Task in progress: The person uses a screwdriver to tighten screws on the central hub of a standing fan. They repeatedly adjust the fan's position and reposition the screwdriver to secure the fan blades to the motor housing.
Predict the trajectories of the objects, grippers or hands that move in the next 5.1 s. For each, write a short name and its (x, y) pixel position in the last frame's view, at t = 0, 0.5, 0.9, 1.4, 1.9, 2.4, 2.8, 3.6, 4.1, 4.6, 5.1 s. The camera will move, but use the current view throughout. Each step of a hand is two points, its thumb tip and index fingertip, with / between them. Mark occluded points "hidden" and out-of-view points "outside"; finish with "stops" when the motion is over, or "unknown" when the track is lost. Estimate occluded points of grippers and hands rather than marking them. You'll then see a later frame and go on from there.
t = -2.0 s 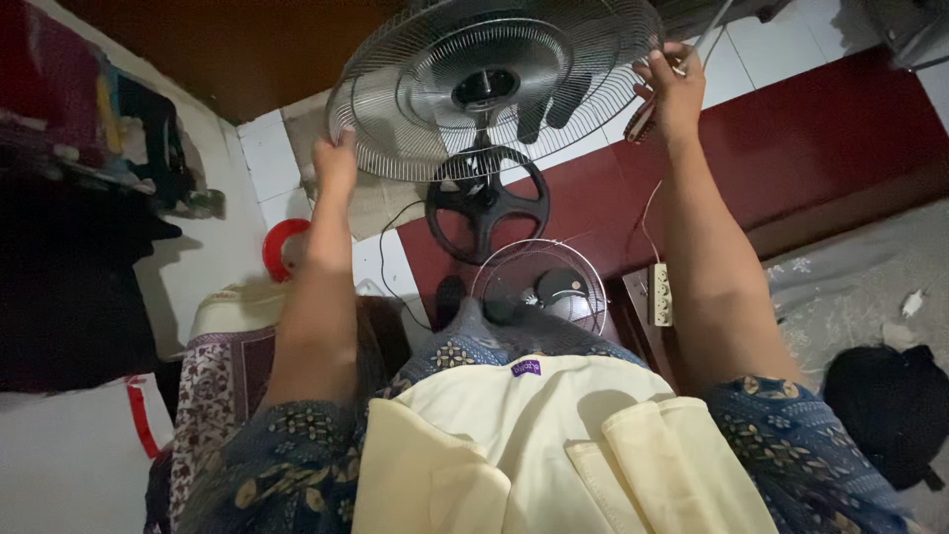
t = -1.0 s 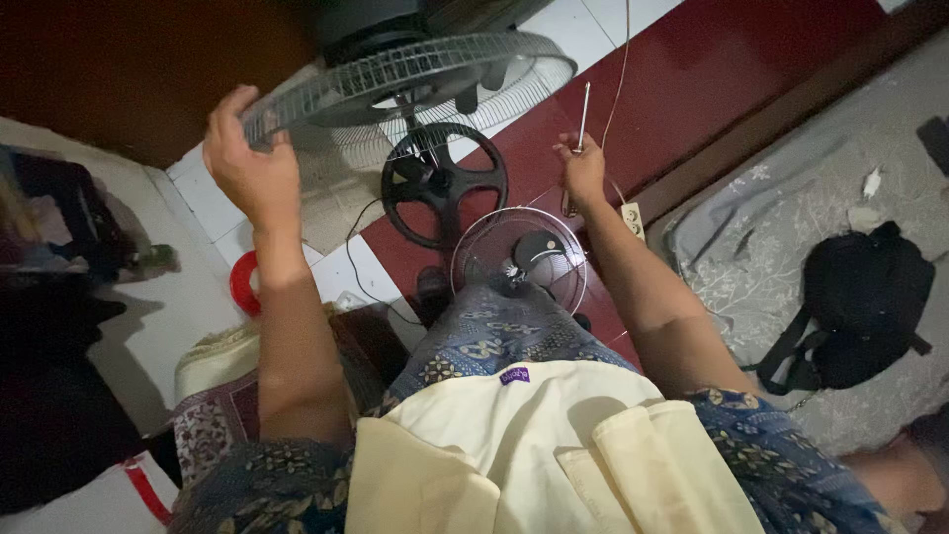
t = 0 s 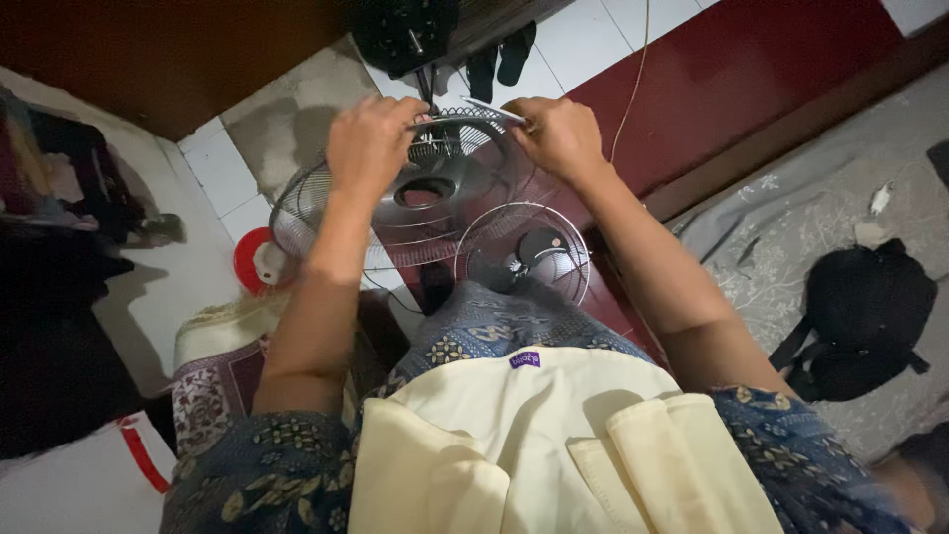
round wire rear fan grille: (415, 193) (476, 199) (540, 206) (612, 186) (660, 152) (662, 128) (664, 121) (668, 127) (660, 127) (639, 99) (564, 42)
screwdriver with red and white striped handle: (522, 122) (587, 125) (747, 235) (729, 314) (680, 301) (663, 264) (664, 259) (662, 269) (668, 263) (656, 154) (565, 53)
left hand: (419, 124)/(423, 105) (405, 154)/(409, 137) (497, 169)/(509, 146) (583, 149)/(601, 121) (620, 123)/(631, 103) (602, 114)/(618, 86) (595, 115)/(611, 86) (603, 118)/(615, 90) (597, 117)/(607, 89) (551, 52)/(542, 31) outside
right hand: (508, 126)/(503, 107) (570, 134)/(580, 125) (732, 213)/(723, 219) (729, 294)/(728, 301) (681, 282)/(683, 285) (659, 253)/(661, 255) (656, 253)/(667, 253) (662, 262)/(666, 258) (670, 261)/(663, 265) (638, 142)/(633, 144) (542, 40)/(540, 45)

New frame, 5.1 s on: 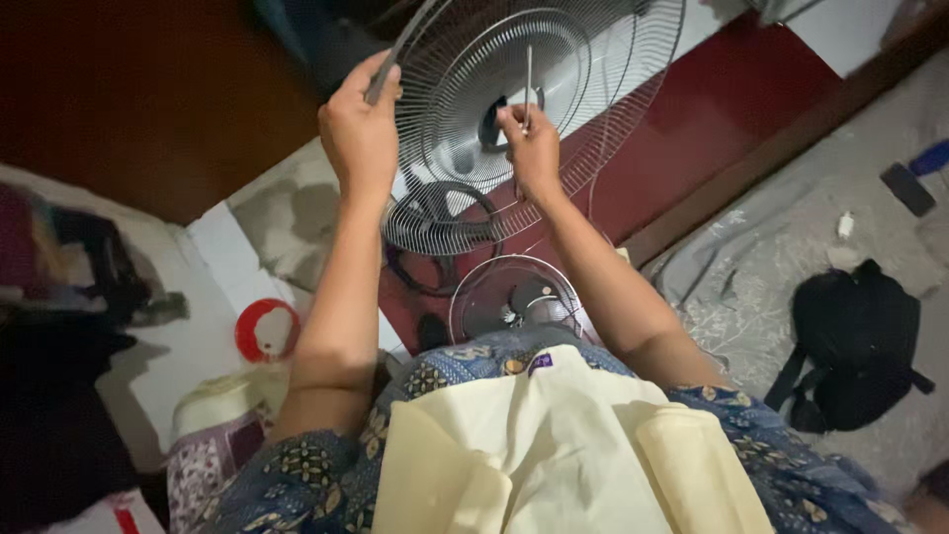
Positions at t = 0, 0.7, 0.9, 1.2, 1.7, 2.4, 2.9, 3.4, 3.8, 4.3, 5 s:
round wire rear fan grille: (512, 116) (454, 109) (442, 108) (440, 103) (447, 95) (440, 95) (436, 97) (437, 97) (438, 110) (435, 121) (425, 110)
screwdriver with red and white striped handle: (525, 125) (468, 107) (454, 104) (449, 105) (451, 109) (465, 143) (462, 146) (462, 142) (475, 135) (478, 158) (462, 167)
left hand: (393, 69)/(387, 56) (327, 71)/(322, 65) (308, 71)/(308, 64) (300, 70)/(302, 66) (285, 68)/(294, 65) (285, 67)/(294, 64) (285, 72)/(294, 68) (288, 71)/(295, 66) (317, 71)/(312, 62) (353, 90)/(343, 71) (360, 114)/(348, 86)
right hand: (503, 116)/(504, 120) (438, 94)/(448, 105) (427, 96)/(436, 104) (425, 93)/(429, 104) (427, 97)/(426, 103) (452, 148)/(455, 137) (452, 153)/(457, 138) (452, 149)/(456, 134) (470, 149)/(472, 131) (461, 150)/(467, 156) (455, 175)/(464, 167)

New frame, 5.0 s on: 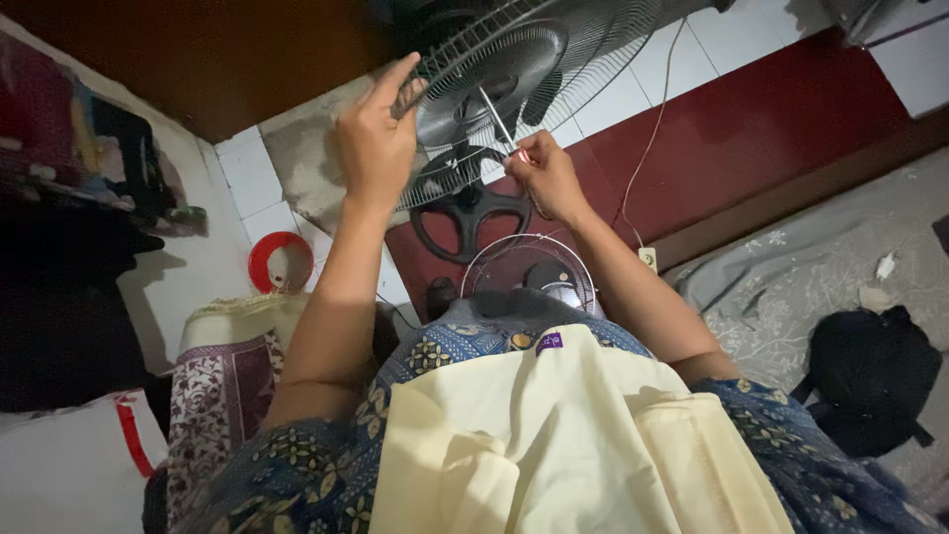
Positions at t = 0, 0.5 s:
left hand: (422, 88)/(415, 55) (412, 120)/(417, 73)

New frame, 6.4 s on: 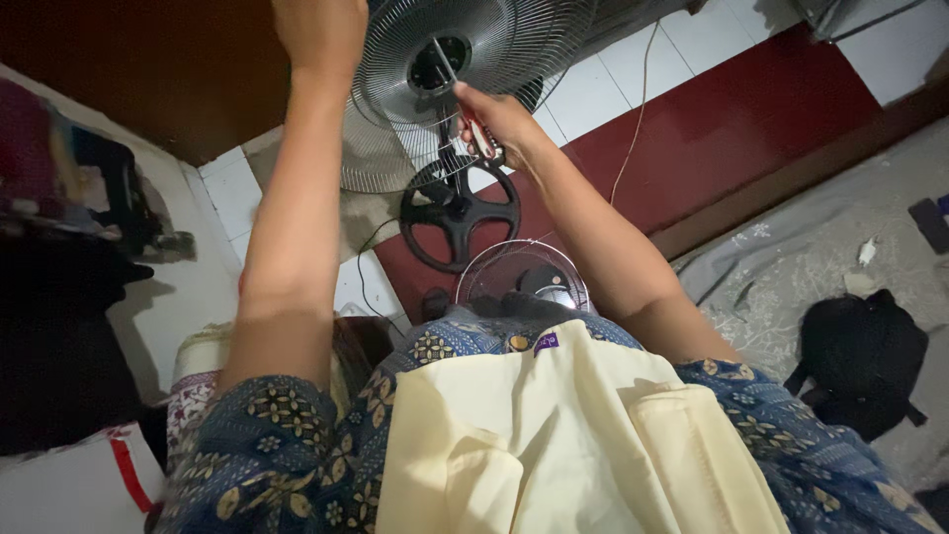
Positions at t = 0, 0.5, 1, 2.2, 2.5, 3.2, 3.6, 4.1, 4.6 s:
round wire rear fan grille: hidden (496, 83) (548, 100) (480, 118) (480, 115) (508, 121) (516, 122) (516, 120) (513, 111)
screwdriver with red and white striped handle: (469, 107) (523, 140) (570, 152) (507, 168) (505, 171) (528, 179) (538, 175) (547, 166) (545, 158)
right hand: (461, 87)/(461, 116) (523, 125)/(507, 145) (569, 144)/(555, 165) (485, 132)/(480, 95) (491, 123)/(483, 100) (515, 129)/(508, 104) (525, 122)/(517, 99) (520, 123)/(531, 128) (523, 106)/(510, 124)

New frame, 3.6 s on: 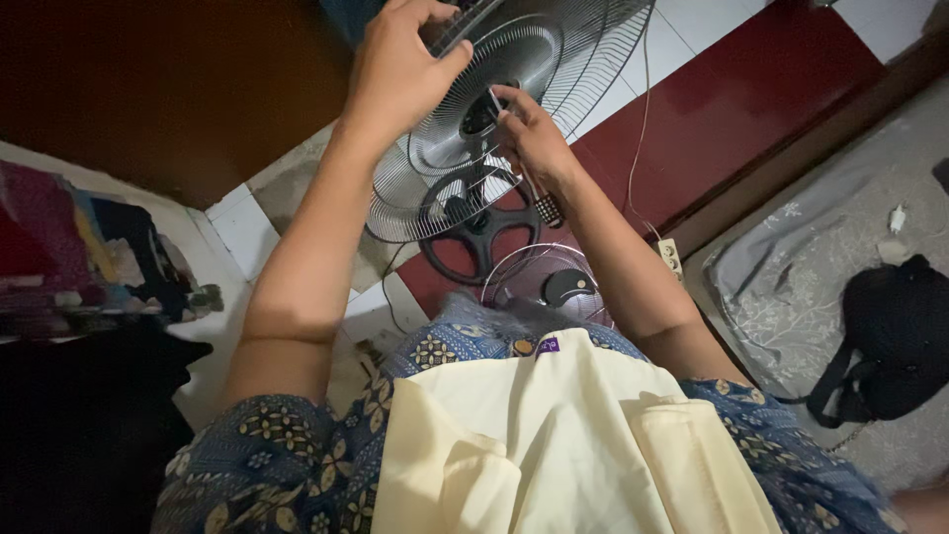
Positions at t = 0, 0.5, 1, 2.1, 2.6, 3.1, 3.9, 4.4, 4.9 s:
round wire rear fan grille: (491, 105) (491, 105) (487, 97) (479, 92) (476, 87) stops
screwdriver with red and white striped handle: (522, 160) (530, 151) (526, 143) (522, 140) (512, 135) (535, 119) (505, 117) (515, 138) (513, 140)
left hand: (467, 44)/(451, 13) (433, 22)/(434, 3) (429, 29)/outside (414, 35)/outside (409, 35)/outside (403, 33)/outside stops
right hand: (502, 111)/(492, 91) (498, 113)/(509, 116) (499, 96)/(488, 115) (483, 94)/(491, 113) (472, 75)/(465, 94) (480, 97)/(489, 91) (476, 94)/(481, 94) (467, 84)/(477, 100) (470, 82)/(474, 90)

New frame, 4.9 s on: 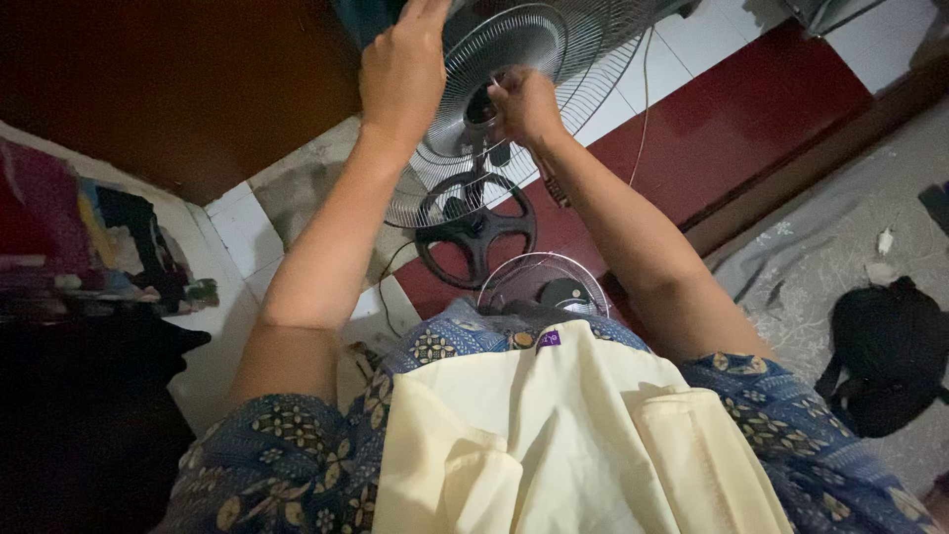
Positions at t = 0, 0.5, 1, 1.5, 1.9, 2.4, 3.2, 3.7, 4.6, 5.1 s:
screwdriver with red and white striped handle: (531, 147) (533, 146) (534, 144) (527, 143) (528, 146) (513, 263) (511, 123) stops
left hand: (431, 35)/outside (431, 33)/outside (429, 30)/outside (426, 29)/outside (422, 27)/outside (396, 14)/outside (383, 11)/outside (387, 7)/outside stops
right hand: (493, 85)/(496, 93) (489, 87)/(499, 92) (495, 77)/(492, 96) (489, 71)/(487, 88) (512, 66)/(501, 86) (507, 255)/(497, 258) (506, 130)/(519, 120) (509, 129)/(518, 117) stops

